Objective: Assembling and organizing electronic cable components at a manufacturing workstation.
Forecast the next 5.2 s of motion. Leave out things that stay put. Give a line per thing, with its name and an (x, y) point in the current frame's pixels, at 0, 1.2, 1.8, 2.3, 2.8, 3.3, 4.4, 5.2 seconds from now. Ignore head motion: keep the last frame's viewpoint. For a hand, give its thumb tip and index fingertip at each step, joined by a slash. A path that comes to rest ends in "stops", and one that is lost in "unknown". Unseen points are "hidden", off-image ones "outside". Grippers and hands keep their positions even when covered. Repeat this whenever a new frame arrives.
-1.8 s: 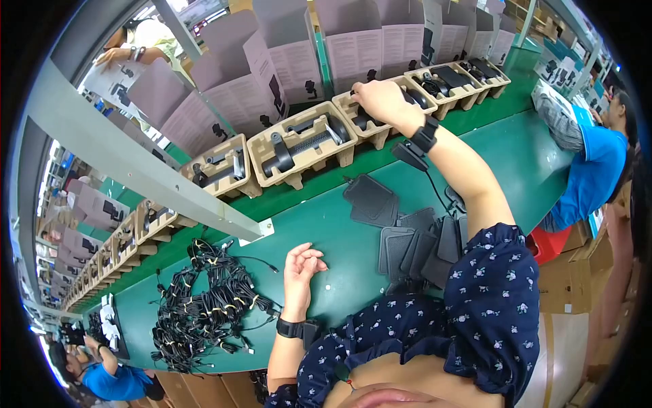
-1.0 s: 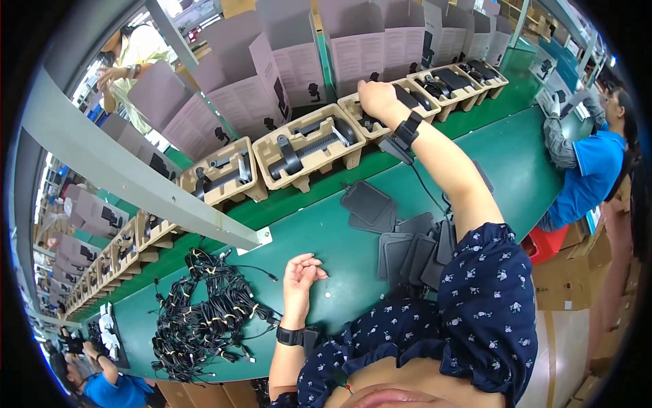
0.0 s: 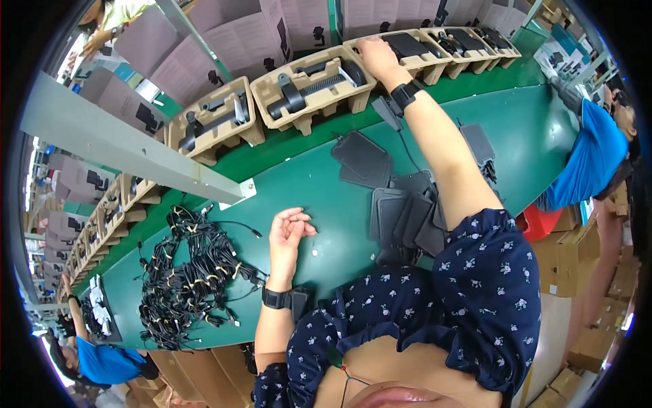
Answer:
black rectangular pad: (360, 154) (366, 74) (365, 62) (350, 78) (355, 99) stops
coiled black cable: (230, 265) (230, 265) (230, 265) (230, 265) (240, 307) (227, 291) (334, 83) (319, 89)
left hand: (303, 220)/(301, 210) (315, 225)/(317, 216) (320, 231)/(321, 222) (330, 229)/(331, 220) (309, 222)/(314, 206) (312, 232)/(302, 213) (316, 240)/(312, 227) (315, 240)/(314, 229)
right hand: (362, 50)/(362, 51) (371, 41)/(364, 38) (354, 40)/(347, 39) (337, 73)/(331, 65) (271, 281)/(264, 290) (243, 247)/(241, 237) (339, 76)/(352, 64) (332, 83)/(340, 76)

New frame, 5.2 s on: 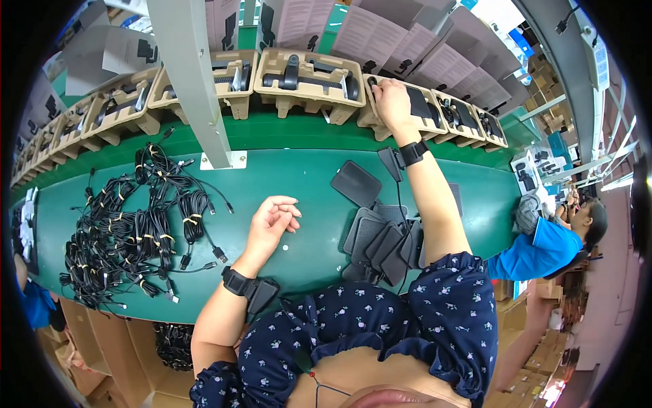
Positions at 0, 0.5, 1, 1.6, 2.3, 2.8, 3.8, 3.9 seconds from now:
coiled black cable: (374, 84) (387, 92) (405, 105) stops
black rectangular pad: (356, 184) (356, 184) (350, 182) (356, 69) (349, 79) stops
coiled black cable: (199, 202) (199, 202) (199, 202) (199, 202) (199, 202) (207, 196) (341, 69) (348, 63)
coiled black cable: (192, 219) (192, 219) (192, 219) (192, 219) (192, 219) (203, 217) (203, 202) (203, 202)
left hand: (293, 214)/(296, 202) (293, 210)/(296, 199) (289, 207)/(292, 196) (290, 208)/(294, 199) (298, 208)/(301, 196) (296, 199)/(294, 184) (275, 193)/(273, 175) (275, 193)/(274, 176)
right hand: (374, 87)/(382, 86) (378, 84)/(383, 79) (347, 190)/(362, 160) (365, 62)/(375, 66) (218, 192)/(200, 194) (213, 202)/(203, 193) (339, 73)/(347, 63) (343, 68)/(350, 59)

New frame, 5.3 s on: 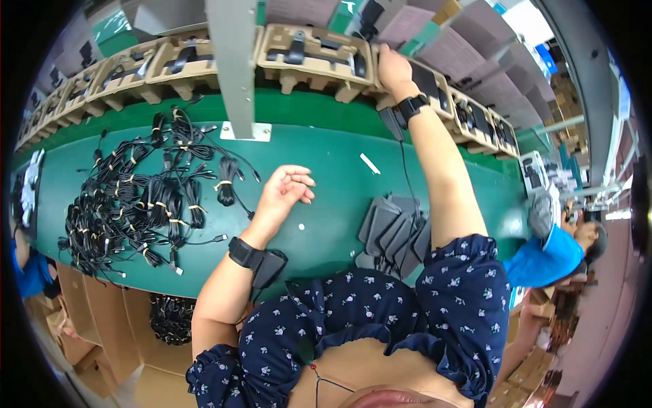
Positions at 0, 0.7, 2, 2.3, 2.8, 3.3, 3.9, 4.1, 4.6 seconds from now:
coiled black cable: (377, 51) hidden hidden hidden hidden (449, 93) stops
coiled black cable: (226, 182) (226, 182) (226, 182) (226, 182) (226, 182) (226, 182) (226, 182) (226, 182) (226, 198)
pile of black rectangular pads: (394, 235) (394, 235) (360, 190) (351, 199) stops
black rectangular pad: hidden (438, 233) (375, 235) (370, 223) (375, 64) hidden hidden hidden (406, 65)
left hand: (305, 184)/(308, 171) (291, 181)/(295, 167) (316, 222)/(330, 196) (304, 223)/(314, 196) (318, 226)/(325, 200) (321, 221)/(329, 197) stops
right hand: (382, 57)/(384, 52) (416, 285)/(406, 237) (381, 248)/(399, 225) (387, 229)/(393, 216) (392, 61)/(395, 66) (343, 47)/(340, 34) outside outside (239, 188)/(216, 194)

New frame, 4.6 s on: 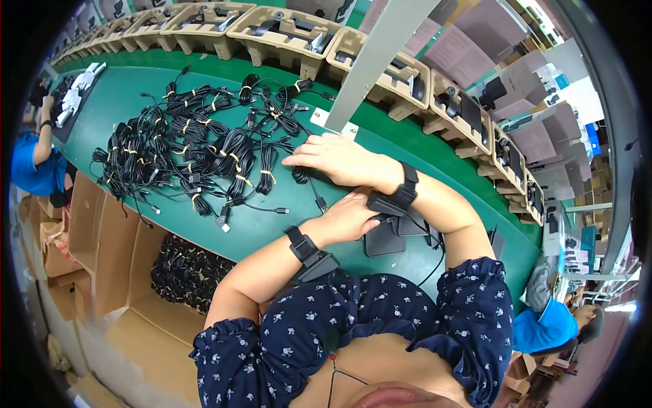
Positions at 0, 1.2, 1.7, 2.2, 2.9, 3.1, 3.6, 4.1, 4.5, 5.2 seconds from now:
coiled black cable: (304, 171) (367, 191) (385, 182) (367, 209) (478, 97) (478, 94) (465, 92) (465, 105) (491, 132) (491, 132)
black rectangular pad: hidden hidden hidden hidden hidden hidden hidden (406, 207) (406, 207) (433, 119)
left hand: (378, 225)/(392, 209) (357, 171)/(368, 176) (353, 169)/(362, 164) (360, 185)/(367, 194) (352, 182)/(353, 175) (350, 180)/(353, 175) (352, 179)/(354, 175) (346, 179)/(348, 176) (343, 167)/(347, 168) (342, 169)/(345, 168)
right hand: (319, 167)/(295, 164) (369, 204)/(357, 172) (381, 169)/(378, 163) (360, 217)/(352, 178) (471, 100)/(477, 98) (472, 96)/(473, 93) (457, 92)/(465, 94) (461, 102)/(463, 103) (443, 125)/(447, 116) (430, 118)/(436, 120)

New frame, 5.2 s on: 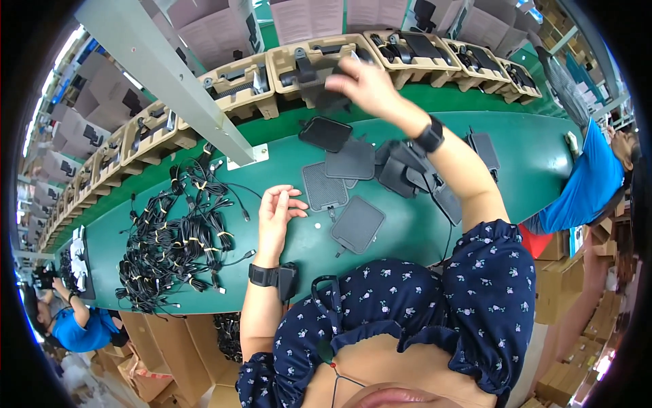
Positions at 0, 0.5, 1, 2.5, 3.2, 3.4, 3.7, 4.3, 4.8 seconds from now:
black rectangular pad: (324, 87) (345, 46) stops
coiled black cable: hidden hidden (202, 177) (206, 193) (255, 192) (268, 199) (286, 207) (336, 44) (326, 38)
black rectangular pad: (326, 134) (326, 134) (319, 125) hidden hidden (295, 145) stops
left hand: (287, 191)/(293, 187) (291, 193)/(297, 188) (293, 189)/(298, 184) (327, 212)/(322, 207) (257, 183)/(287, 179) (288, 187)/(303, 205) (293, 200)/(309, 192) (291, 194)/(291, 182) (292, 196)/(292, 184)
right hand: (335, 83)/(346, 78) (352, 41)/(365, 34) (318, 141)/(315, 116) (233, 178)/(196, 172) (269, 183)/(238, 163) (297, 210)/(266, 209) (308, 188)/(294, 177) (342, 37)/(350, 32) (332, 38)/(344, 33)

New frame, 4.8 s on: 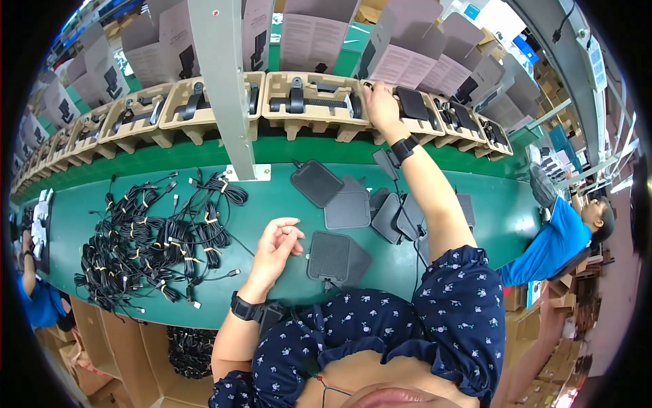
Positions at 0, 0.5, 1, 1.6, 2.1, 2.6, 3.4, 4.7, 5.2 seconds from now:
coiled black cable: (369, 87) (377, 91) (383, 99) (415, 107) stops
black rectangular pad: (317, 183) (317, 183) (317, 183) (305, 178) (365, 80) (355, 96) (372, 89) stops
coiled black cable: (228, 190) (228, 190) (228, 190) (228, 190) (228, 190) (228, 190) (230, 178) (346, 91) (347, 68)
left hand: (298, 234)/(299, 222) (297, 233)/(299, 224) (290, 222)/(294, 216) (289, 217)/(293, 211) (287, 222)/(291, 215) (293, 221)/(297, 216) (304, 215)/(301, 196) (283, 208)/(283, 196) (279, 209)/(279, 198)
right hand: (368, 89)/(379, 87) (374, 94)/(381, 93) (383, 102)/(384, 99) (318, 200)/(302, 176) (382, 72)/(371, 58) (354, 89)/(356, 78) (242, 191)/(238, 167) (347, 112)/(347, 99) (346, 77)/(349, 74)

